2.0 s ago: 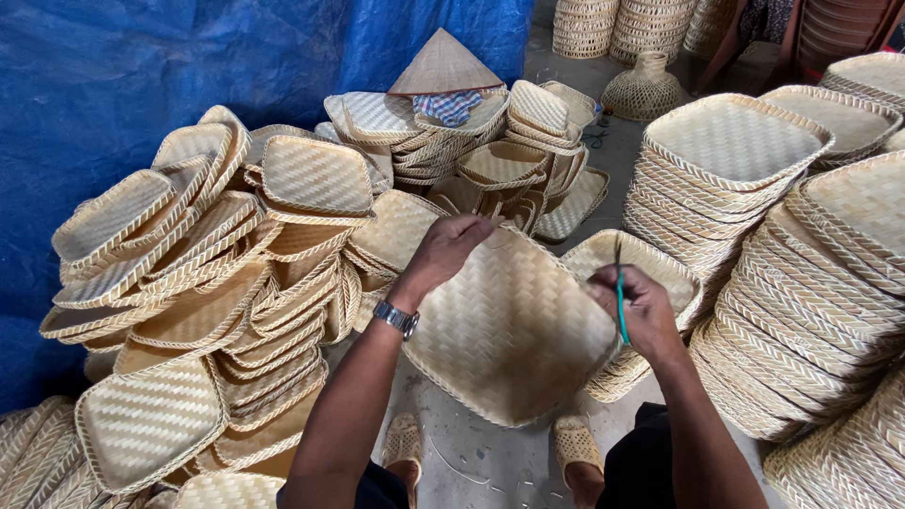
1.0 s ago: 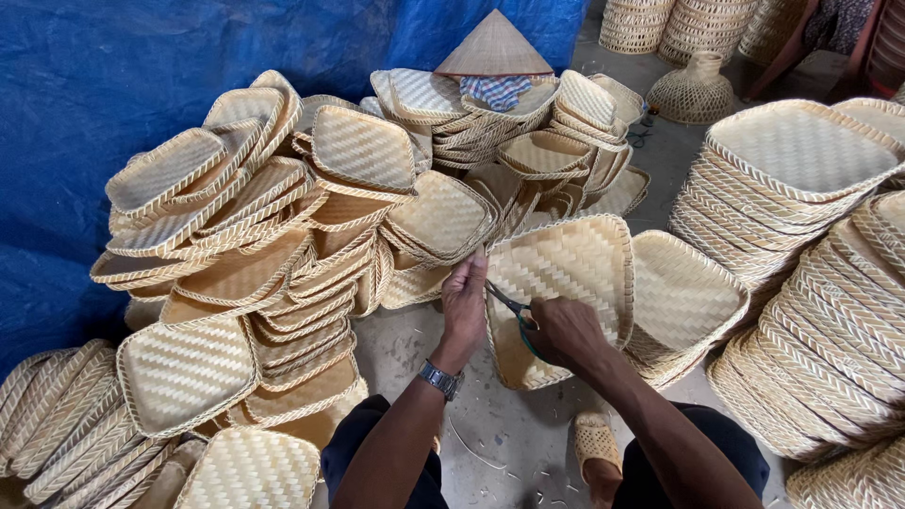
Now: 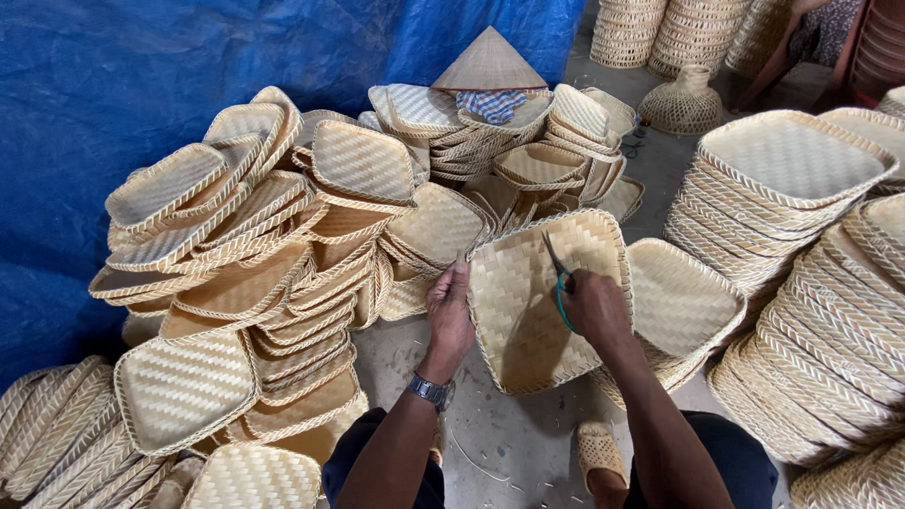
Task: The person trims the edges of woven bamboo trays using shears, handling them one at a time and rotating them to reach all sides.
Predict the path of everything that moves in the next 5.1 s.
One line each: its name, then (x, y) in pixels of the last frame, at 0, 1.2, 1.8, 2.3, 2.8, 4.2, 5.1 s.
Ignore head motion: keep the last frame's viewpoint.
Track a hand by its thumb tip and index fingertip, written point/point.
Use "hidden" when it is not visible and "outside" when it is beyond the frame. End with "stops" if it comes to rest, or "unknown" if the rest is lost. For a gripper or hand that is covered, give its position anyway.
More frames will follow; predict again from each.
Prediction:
green-handled shears: (560, 276) (685, 250) (668, 274) (706, 282) (748, 319) (721, 331) (572, 332)
square woven bamboo tray: (549, 300) (563, 226) (545, 216) (617, 242) (680, 267) (677, 287) (677, 287)
square woven bamboo tray: (257, 481) (257, 481) (257, 481) (257, 481) (257, 481) (257, 481) outside
left hand: (459, 267)/(470, 256) (446, 258)/(453, 243) (435, 262)/(439, 243) (460, 263)/(456, 249) (467, 263)/(473, 255) (292, 294)/(299, 285) outside
right hand: (551, 283)/(566, 290) (648, 247)/(647, 256) (632, 269)/(639, 284) (686, 273)/(692, 299) (727, 320)/(730, 335) (702, 317)/(726, 347) (568, 353)/(582, 338)

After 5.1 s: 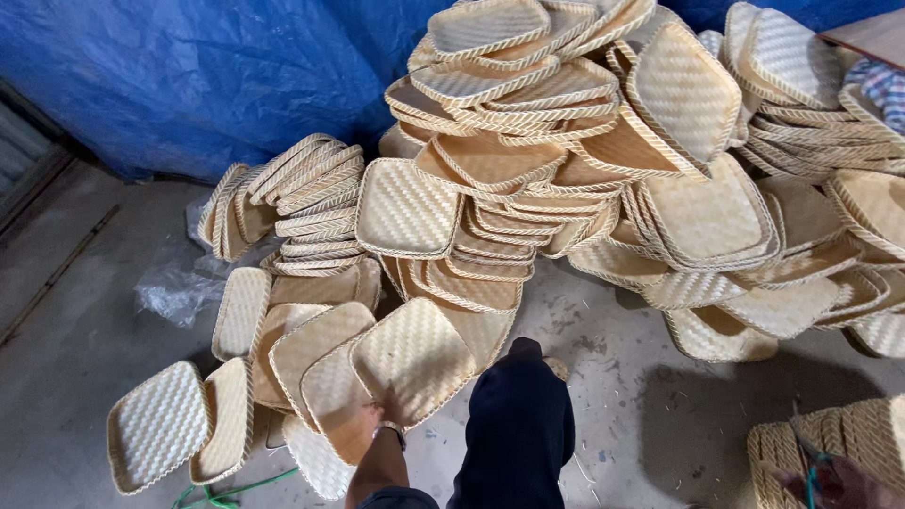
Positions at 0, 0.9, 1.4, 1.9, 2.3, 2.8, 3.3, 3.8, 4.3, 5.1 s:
green-handled shears: (810, 455) (797, 446) outside outside outside outside outside (886, 442) (875, 440) outside
square woven bamboo tray: (413, 361) (403, 326) (770, 251) outside outside (892, 398) (860, 398) (824, 362) (818, 363) (837, 361)
left hand: (403, 381)/(376, 391) (374, 313)/(366, 310) (596, 210)/(605, 211) (707, 255)/(729, 257) (746, 283)/(771, 243) (813, 386)/(813, 344) (781, 332)/(759, 316) (813, 369)/(788, 330) (808, 367)/(783, 327) (678, 249)/(682, 264)
right hand: (783, 469)/(820, 472) (778, 473)/(820, 477) (892, 411)/(863, 399) outside outside outside outside (859, 438)/outside (850, 443)/outside outside

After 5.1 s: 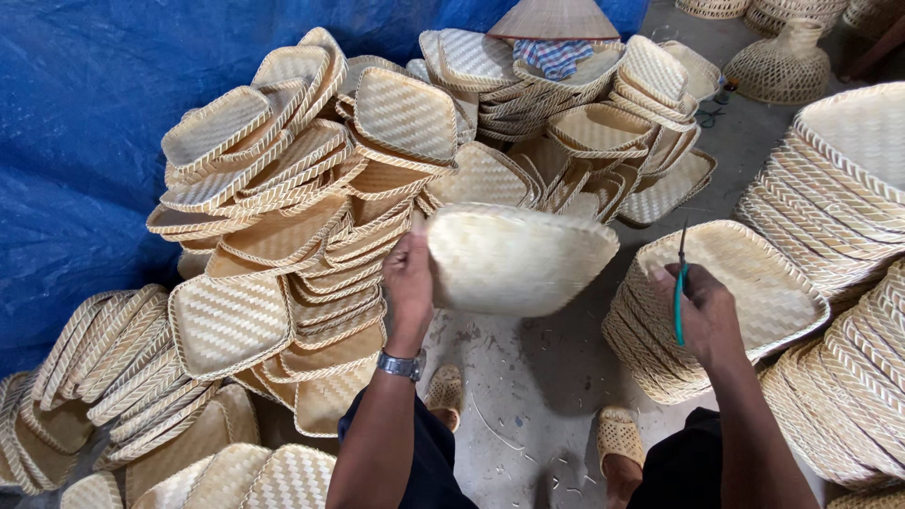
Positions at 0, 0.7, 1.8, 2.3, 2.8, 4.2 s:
green-handled shears: (680, 280) (664, 272) (702, 274) (627, 295) (585, 275) (640, 243)
square woven bamboo tray: (516, 260) (542, 276) (561, 178) (552, 165) (583, 173) (537, 165)
left hand: (421, 230)/(435, 238) (423, 245)/(436, 241) (441, 247)/(444, 231) (434, 247)/(436, 225) (457, 260)/(459, 230) (399, 225)/(433, 210)
right hand: (649, 269)/(662, 270) (649, 266)/(619, 274) (665, 275)/(672, 262) (608, 293)/(618, 270) (590, 283)/(602, 277) (604, 242)/(610, 248)

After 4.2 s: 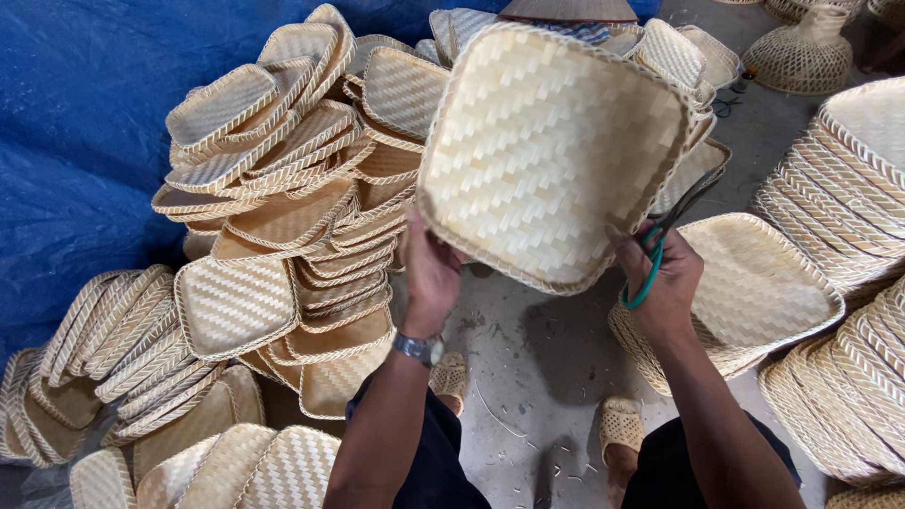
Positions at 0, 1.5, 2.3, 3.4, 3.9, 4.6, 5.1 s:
green-handled shears: (656, 238) (702, 272) (811, 324) (802, 309) (718, 308) (600, 338) (569, 352)
square woven bamboo tray: (554, 156) (595, 211) (761, 260) (751, 270) stops
left hand: (411, 214)/(445, 200) (502, 245)/(502, 219) (531, 257)/(532, 242) (517, 255)/(518, 238) (350, 285)/(353, 277) (359, 418)/(366, 427) (337, 194)/(317, 179)
right hand: (619, 236)/(625, 242) (678, 265)/(690, 282) (792, 320)/(804, 339) (781, 300)/(801, 320) (713, 322)/(731, 313) (592, 355)/(600, 331) (585, 368)/(593, 356)

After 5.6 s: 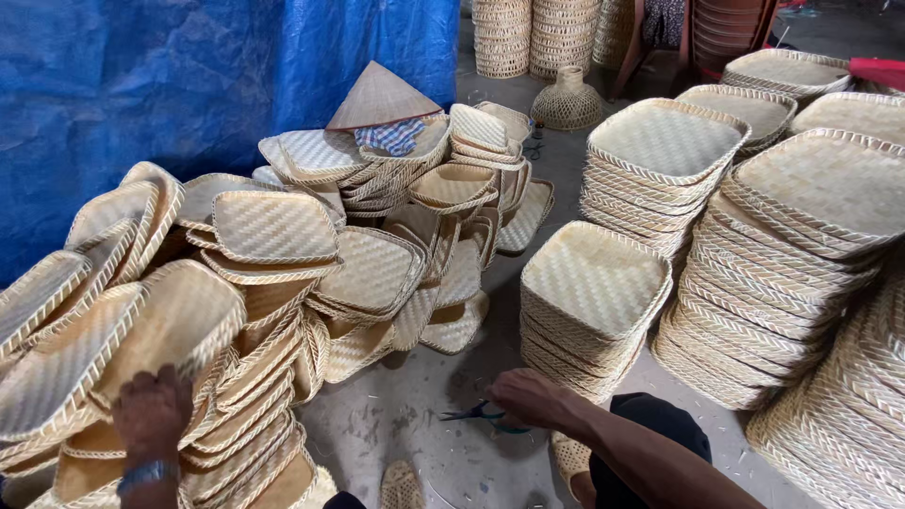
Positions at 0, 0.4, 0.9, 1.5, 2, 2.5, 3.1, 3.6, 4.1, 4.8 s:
green-handled shears: (484, 414) (483, 417) (489, 407) (505, 389) (557, 307) (586, 291) (597, 289) (603, 266) (591, 283) (613, 273)
square woven bamboo tray: (170, 328) (251, 390) (280, 383) (414, 379) (441, 317) (489, 298) (487, 226) (502, 289) (482, 241) (480, 280)
left hand: (198, 372)/(169, 378) (245, 467)/(244, 443) (255, 415)/(248, 411) (395, 375)/(398, 378) (454, 391)/(450, 392) (459, 412)/(462, 396) (451, 318)/(451, 295) (430, 306)/(428, 288) (427, 308)/(429, 292) (385, 304)/(396, 291)
right hand: (503, 422)/(508, 406) (498, 435)/(508, 410) (505, 433)/(514, 402) (519, 401)/(529, 387) (539, 301)/(536, 310) (572, 286)/(579, 292) (581, 276)/(582, 294) (579, 262)/(601, 268) (568, 266)/(575, 286) (586, 280)/(588, 277)

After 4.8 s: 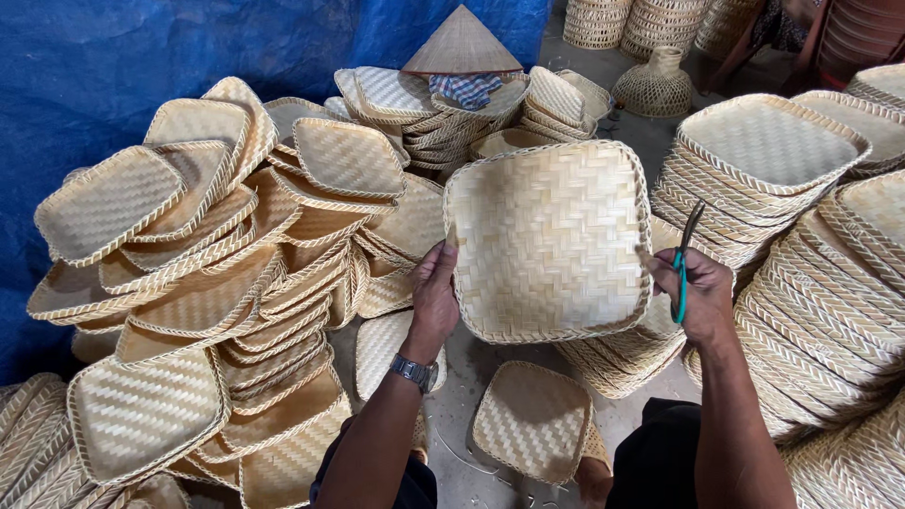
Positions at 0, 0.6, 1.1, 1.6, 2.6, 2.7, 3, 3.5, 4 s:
green-handled shears: (682, 262) (651, 285) (704, 262) (704, 258) (666, 272) (673, 269) (665, 293) (705, 275) (727, 291)
square woven bamboo tray: (547, 240) (542, 271) (583, 243) (582, 253) (516, 222) (535, 236) (568, 267) (621, 238) (656, 261)
left hand: (448, 248)/(460, 239) (449, 248)/(456, 240) (454, 251)/(462, 229) (551, 363)/(570, 314) (500, 296)/(504, 273) (517, 311)/(529, 292) (548, 336)/(556, 319) (542, 346)/(548, 308) (505, 426)/(479, 429)
right hand: (651, 264)/(653, 261) (630, 283)/(642, 290) (688, 260)/(690, 264) (687, 260)/(687, 260) (645, 259)/(636, 272) (652, 257)/(641, 275) (652, 289)/(660, 305) (692, 270)/(698, 290) (718, 296)/(724, 314)

